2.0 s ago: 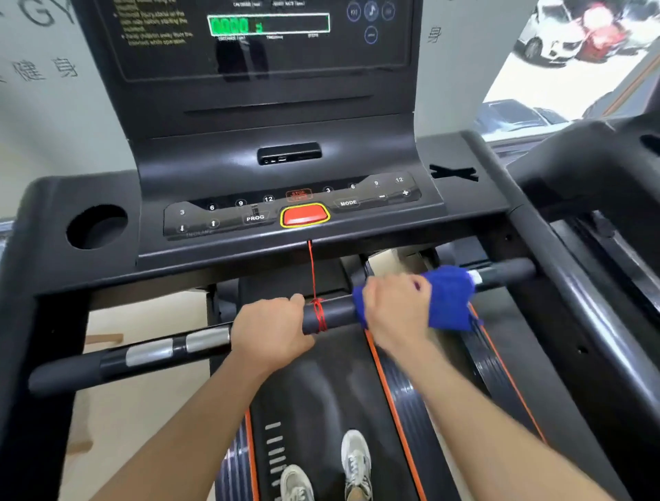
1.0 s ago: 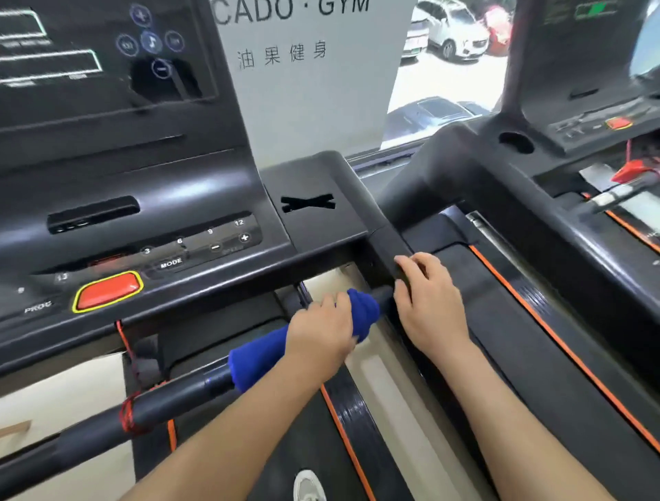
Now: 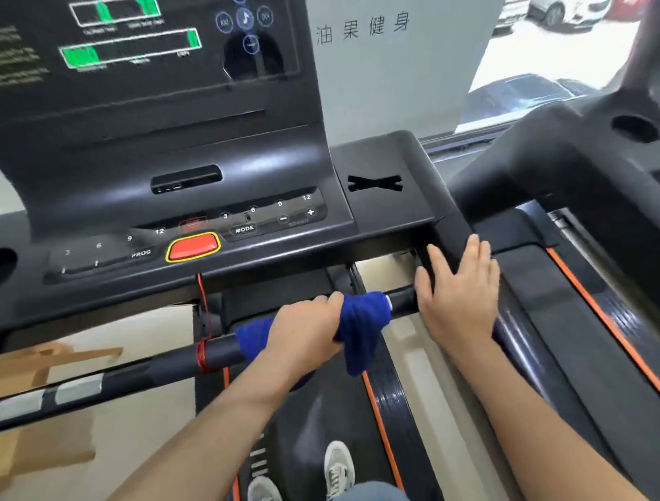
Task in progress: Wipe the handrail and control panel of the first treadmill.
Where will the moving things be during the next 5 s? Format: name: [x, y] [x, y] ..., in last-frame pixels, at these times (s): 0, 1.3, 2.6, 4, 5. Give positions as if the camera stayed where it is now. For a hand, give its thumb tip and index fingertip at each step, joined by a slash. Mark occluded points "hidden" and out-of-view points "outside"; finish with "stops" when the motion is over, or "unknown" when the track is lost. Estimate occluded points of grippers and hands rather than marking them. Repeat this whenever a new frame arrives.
blue cleaning cloth: [325, 331] [30, 373] [77, 394] [26, 413] outside
left hand: [341, 327]/[333, 304] [5, 389]/[40, 355] [128, 413]/[123, 374] outside outside
right hand: [429, 272]/[439, 251] [8, 284]/outside [119, 384]/[135, 340] outside/[41, 393] outside

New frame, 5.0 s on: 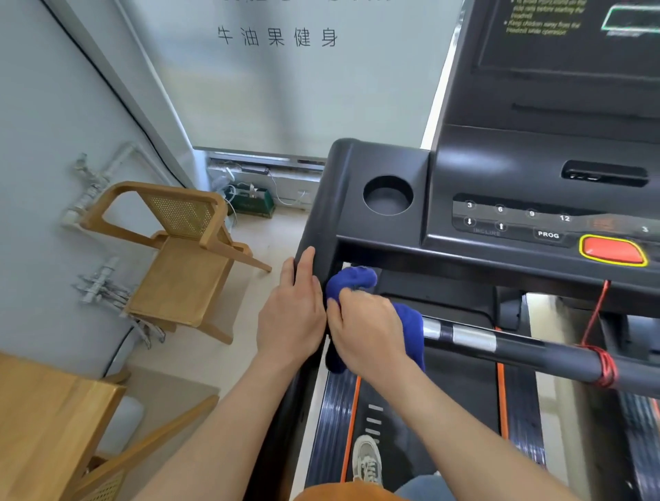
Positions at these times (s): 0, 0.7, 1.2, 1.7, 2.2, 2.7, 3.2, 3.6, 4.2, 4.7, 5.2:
blue cleaning cloth: [376, 315] [370, 319] [363, 316] [511, 349] [521, 353] [457, 339] [434, 332] [373, 314] [315, 270] [356, 162] [371, 162]
left hand: [314, 279]/[309, 247] [308, 278]/[309, 247] [315, 280]/[310, 253] [434, 361]/[448, 304] [481, 387]/[493, 351] [402, 341]/[410, 326] [370, 324]/[379, 300] [342, 292]/[358, 287] [329, 277]/[292, 241] [358, 150]/[343, 132] [388, 165]/[397, 156]
right hand: [342, 310]/[348, 324] [325, 316]/[351, 314] [351, 324]/[346, 287] [451, 360]/[450, 331] [561, 382]/[561, 360] [467, 370]/[478, 341] [366, 335]/[383, 312] [378, 278]/[386, 293] [343, 295]/[332, 265] [369, 195]/[374, 173] [397, 145]/[389, 144]

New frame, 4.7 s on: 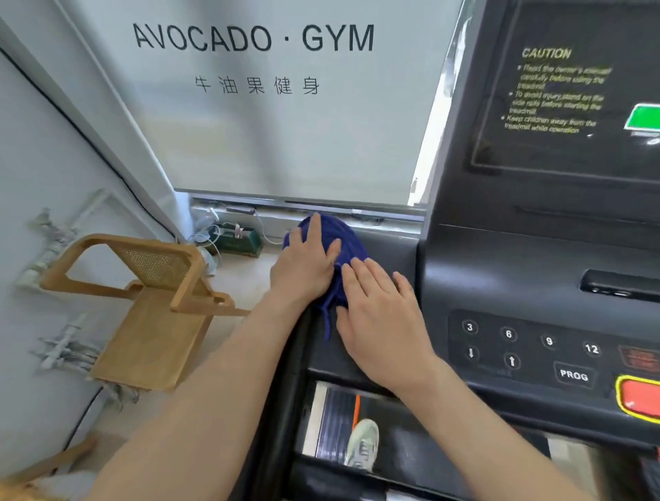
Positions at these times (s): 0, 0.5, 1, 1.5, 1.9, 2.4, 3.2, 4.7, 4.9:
blue cleaning cloth: [330, 258] [348, 262] [373, 296] [346, 384] [359, 365] [351, 352] [347, 369] [301, 319] [328, 288]
left hand: [333, 239]/[316, 215] [367, 269]/[379, 250] [409, 283]/[411, 256] [299, 297]/[292, 265] [294, 297]/[289, 267] [294, 298]/[290, 270] [294, 297]/[289, 269] [273, 323]/[288, 294] [310, 325]/[297, 278]
right hand: [344, 312]/[351, 277] [377, 246]/[369, 238] [375, 223]/[376, 218] [320, 359]/[331, 323] [348, 305]/[346, 311] [337, 350]/[351, 327] [353, 340]/[372, 352] [278, 368]/[258, 322] [293, 287]/[290, 252]

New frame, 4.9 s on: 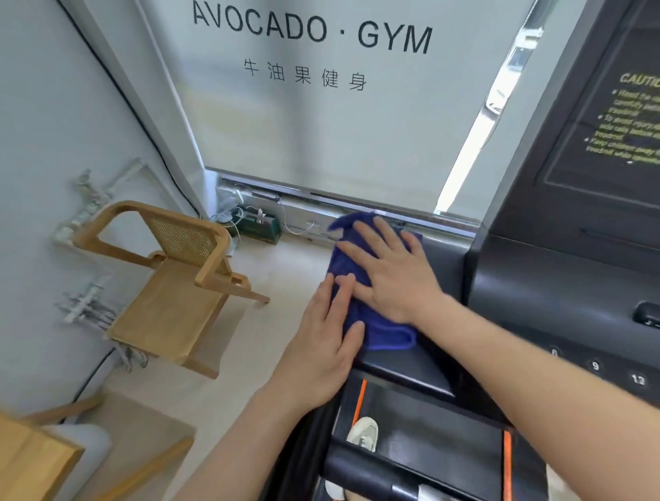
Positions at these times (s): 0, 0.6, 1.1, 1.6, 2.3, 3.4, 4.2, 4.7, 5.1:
blue cleaning cloth: [375, 284] [295, 451] [301, 461] [347, 278] [283, 482] outside outside outside outside
left hand: [360, 317]/[352, 270] [278, 411]/[278, 373] outside/[286, 446] [323, 358]/[304, 326] outside outside outside outside outside
right hand: [344, 279]/[340, 245] [264, 470]/[264, 429] [293, 498]/[268, 439] [341, 254]/[348, 237] [266, 479]/[279, 416] outside outside outside outside

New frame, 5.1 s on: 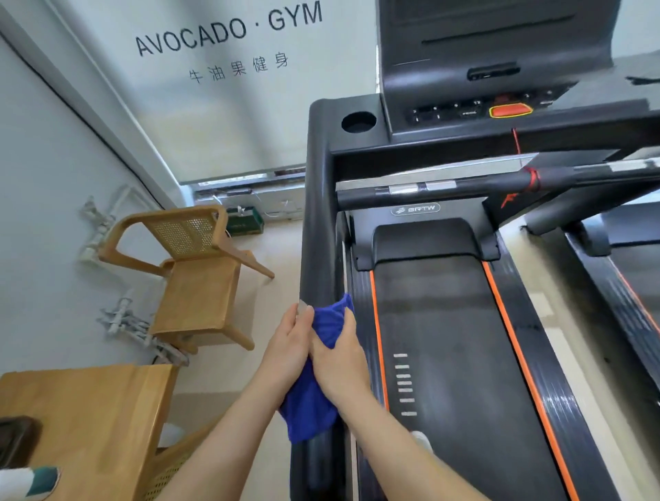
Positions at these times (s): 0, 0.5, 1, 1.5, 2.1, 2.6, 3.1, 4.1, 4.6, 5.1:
blue cleaning cloth: [318, 367] [335, 249] [329, 236] [334, 279] [332, 264] [342, 190] [338, 175] [313, 157] [324, 148] [324, 102]
left hand: [309, 306]/[320, 310] [322, 204]/[310, 195] [323, 192]/[314, 196] [326, 241]/[305, 221] [326, 230]/[318, 227] [316, 198]/[309, 187] [323, 199]/[307, 187] [314, 174]/[317, 174] [325, 174]/[312, 172] [327, 166]/[313, 164]
right hand: [304, 324]/[345, 302] [338, 232]/[328, 237] [337, 217]/[324, 218] [335, 265]/[333, 246] [334, 245]/[330, 237] [344, 222]/[340, 178] [337, 177]/[346, 191] [310, 159]/[311, 132] [319, 152]/[314, 129] [329, 95]/[339, 103]

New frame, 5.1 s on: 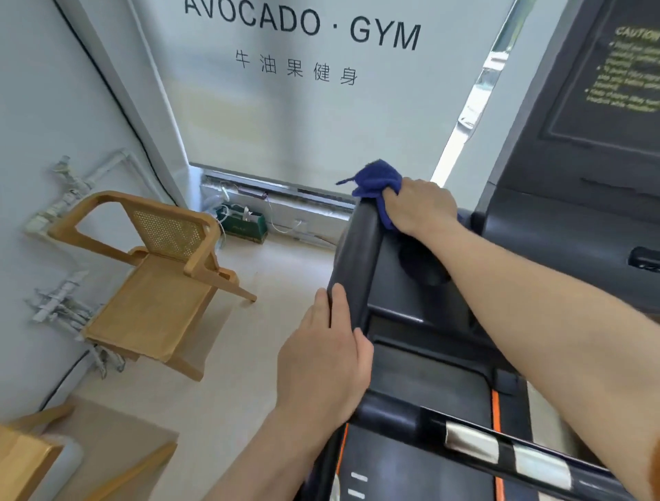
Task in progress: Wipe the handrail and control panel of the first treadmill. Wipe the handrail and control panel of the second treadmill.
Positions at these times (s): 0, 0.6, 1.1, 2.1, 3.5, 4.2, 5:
blue cleaning cloth: [384, 191] [379, 194] [425, 229] [387, 374] outside outside outside
left hand: [353, 337]/[332, 304] [353, 321]/[336, 283] [387, 315]/[361, 276] [379, 428]/[376, 363] outside outside/[654, 483] outside
right hand: [395, 189]/[404, 198] [386, 199]/[396, 196] [441, 241]/[448, 223] [399, 415]/[386, 390] outside outside outside

